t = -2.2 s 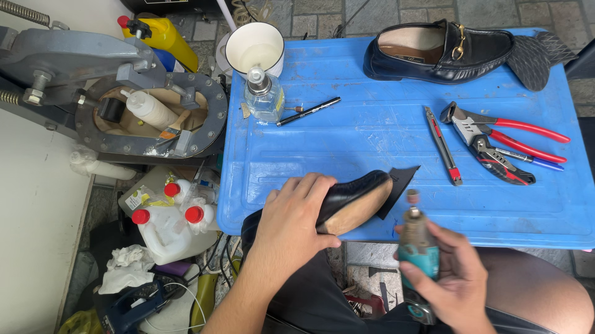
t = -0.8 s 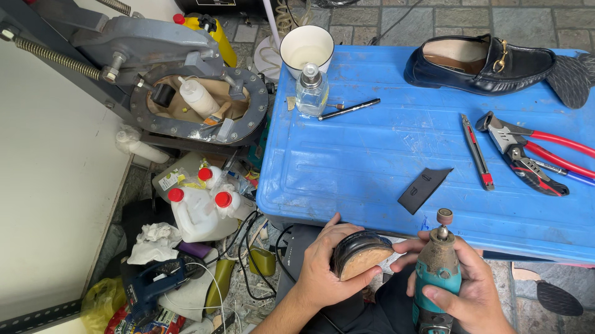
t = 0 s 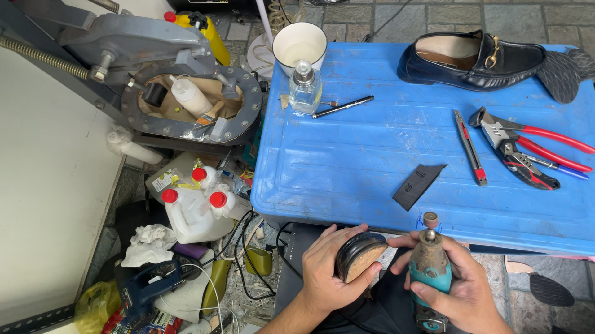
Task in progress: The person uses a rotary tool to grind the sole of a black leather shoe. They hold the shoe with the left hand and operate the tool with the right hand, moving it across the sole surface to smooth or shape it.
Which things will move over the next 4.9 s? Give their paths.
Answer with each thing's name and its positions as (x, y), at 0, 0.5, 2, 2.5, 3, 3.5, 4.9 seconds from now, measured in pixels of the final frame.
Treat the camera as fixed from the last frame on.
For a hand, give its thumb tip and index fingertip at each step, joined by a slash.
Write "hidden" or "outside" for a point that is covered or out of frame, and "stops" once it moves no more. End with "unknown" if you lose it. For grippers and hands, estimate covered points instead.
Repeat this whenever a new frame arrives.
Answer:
black leather shoe with tan sole: (359, 256) (350, 254) (342, 258) stops
teal rotary tool: (430, 276) (417, 285) (390, 281) stops
left hand: (379, 265)/(360, 232) (366, 253)/(334, 220) (359, 298)/(355, 230) (359, 299)/(356, 230) (359, 300)/(355, 231) (359, 300)/(355, 231) (354, 296)/(359, 228)
right hand: (415, 284)/(415, 232) (402, 304)/(397, 254) (379, 301)/(371, 254) (378, 306)/(369, 259) (381, 306)/(369, 257) (378, 307)/(369, 261) (383, 303)/(367, 253)

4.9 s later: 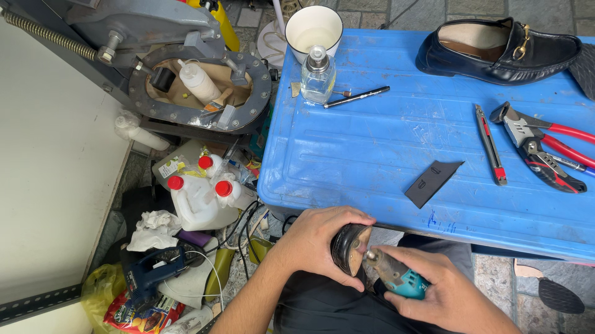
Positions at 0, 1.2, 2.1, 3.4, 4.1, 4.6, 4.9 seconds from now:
black leather shoe with tan sole: (350, 250) (350, 239) (349, 237) (349, 236) (340, 224) stops
teal rotary tool: (399, 276) (405, 264) (397, 267) (409, 255) (415, 256) (399, 243) (400, 239)
left hand: (362, 291)/(370, 222) (351, 283)/(371, 218) (348, 282)/(371, 218) (347, 279)/(372, 216) (329, 256)/(371, 207) (327, 255)/(375, 211) (327, 255)/(376, 209)
right hand: (391, 300)/(376, 247) (398, 285)/(385, 235) (391, 289)/(373, 239) (398, 276)/(388, 227) (406, 277)/(395, 229) (389, 262)/(385, 217) (387, 260)/(388, 214)

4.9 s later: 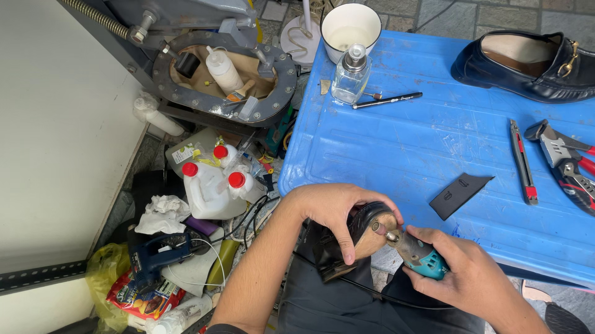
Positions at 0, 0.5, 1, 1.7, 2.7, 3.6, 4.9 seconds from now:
black leather shoe with tan sole: (358, 236) (359, 234) (360, 234) (360, 234) (360, 235) (360, 237) (386, 164)
teal rotary tool: (420, 256) (420, 255) (418, 255) (420, 254) (414, 260) (413, 261) (512, 243)
left hand: (346, 266)/(399, 224) (345, 264)/(399, 222) (344, 263)/(400, 222) (346, 264)/(401, 222) (344, 264)/(399, 223) (342, 264)/(398, 223) (363, 201)/(324, 150)
right hand: (405, 276)/(410, 229) (406, 274)/(405, 228) (408, 277)/(405, 230) (407, 274)/(407, 230) (405, 280)/(400, 232) (403, 282)/(396, 234) (520, 225)/(521, 191)

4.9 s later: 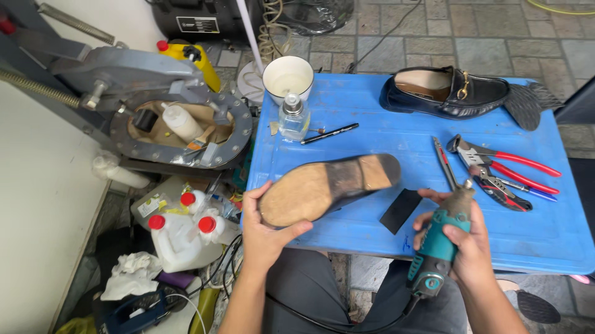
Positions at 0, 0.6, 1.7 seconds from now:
black leather shoe with tan sole: (327, 188) (318, 167) (403, 194)
teal rotary tool: (441, 241) (442, 226) (444, 244)
left hand: (312, 224)/(272, 183) (285, 193)/(267, 178) (381, 197)/(379, 181)
right hand: (442, 225)/(441, 195) (449, 207)/(431, 184) (441, 242)/(430, 207)

